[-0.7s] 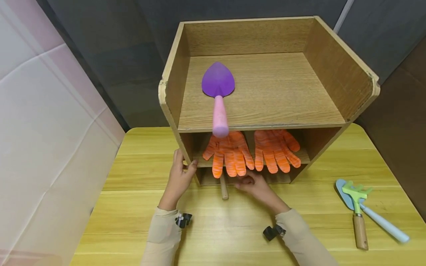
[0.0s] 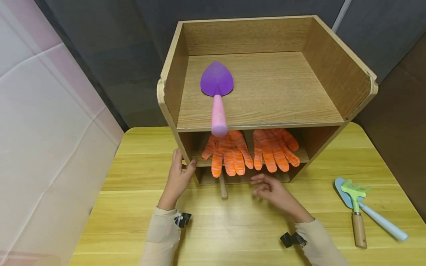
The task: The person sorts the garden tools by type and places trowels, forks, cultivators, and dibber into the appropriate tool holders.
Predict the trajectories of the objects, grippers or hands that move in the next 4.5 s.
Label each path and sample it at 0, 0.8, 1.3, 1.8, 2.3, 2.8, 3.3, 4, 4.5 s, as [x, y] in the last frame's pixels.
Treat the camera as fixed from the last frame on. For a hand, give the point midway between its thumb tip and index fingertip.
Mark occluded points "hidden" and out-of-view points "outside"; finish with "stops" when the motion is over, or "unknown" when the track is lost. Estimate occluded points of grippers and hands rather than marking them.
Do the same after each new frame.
right hand: [243, 185] [278, 187] [302, 185] [319, 188] [333, 193] [341, 199] [344, 204] [341, 210] [338, 208]

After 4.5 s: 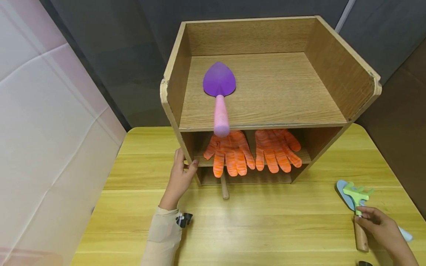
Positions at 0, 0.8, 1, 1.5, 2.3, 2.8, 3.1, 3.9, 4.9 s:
green hand rake with wooden handle: [358, 217] [355, 216] [353, 216] [345, 216] [321, 217] [308, 217] [300, 215] [286, 210] [275, 188]
right hand: [340, 210] [338, 210] [335, 211] [327, 212] [308, 212] [296, 211] [288, 211] [275, 205] [266, 185]

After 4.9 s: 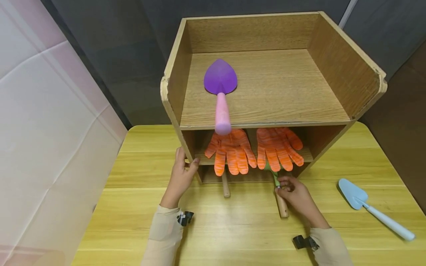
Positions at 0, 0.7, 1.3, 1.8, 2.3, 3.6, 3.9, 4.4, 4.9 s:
green hand rake with wooden handle: [278, 188] [276, 186] [276, 186] [276, 186] [276, 186] [274, 180] stops
right hand: [267, 183] [265, 181] [265, 183] [267, 188] [267, 189] [266, 177] [266, 176] [266, 177] [278, 185]

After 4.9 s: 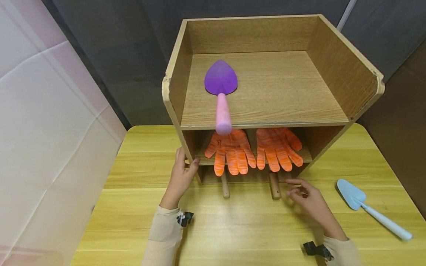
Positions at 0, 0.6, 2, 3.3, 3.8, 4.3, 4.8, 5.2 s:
light blue trowel: [371, 211] [371, 211] [371, 211] [369, 211] [365, 211] [362, 211] stops
right hand: [277, 185] [317, 192] [359, 199] [351, 206] [350, 205] [347, 204] stops

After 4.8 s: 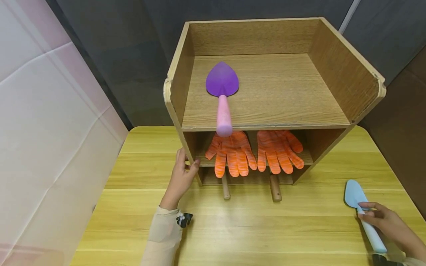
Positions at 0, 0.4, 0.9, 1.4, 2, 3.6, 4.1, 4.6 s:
light blue trowel: [362, 214] [363, 212] [369, 199] [378, 184] [384, 168] hidden hidden [376, 77]
right hand: [347, 207] [348, 206] [352, 194] [363, 179] [370, 162] unknown

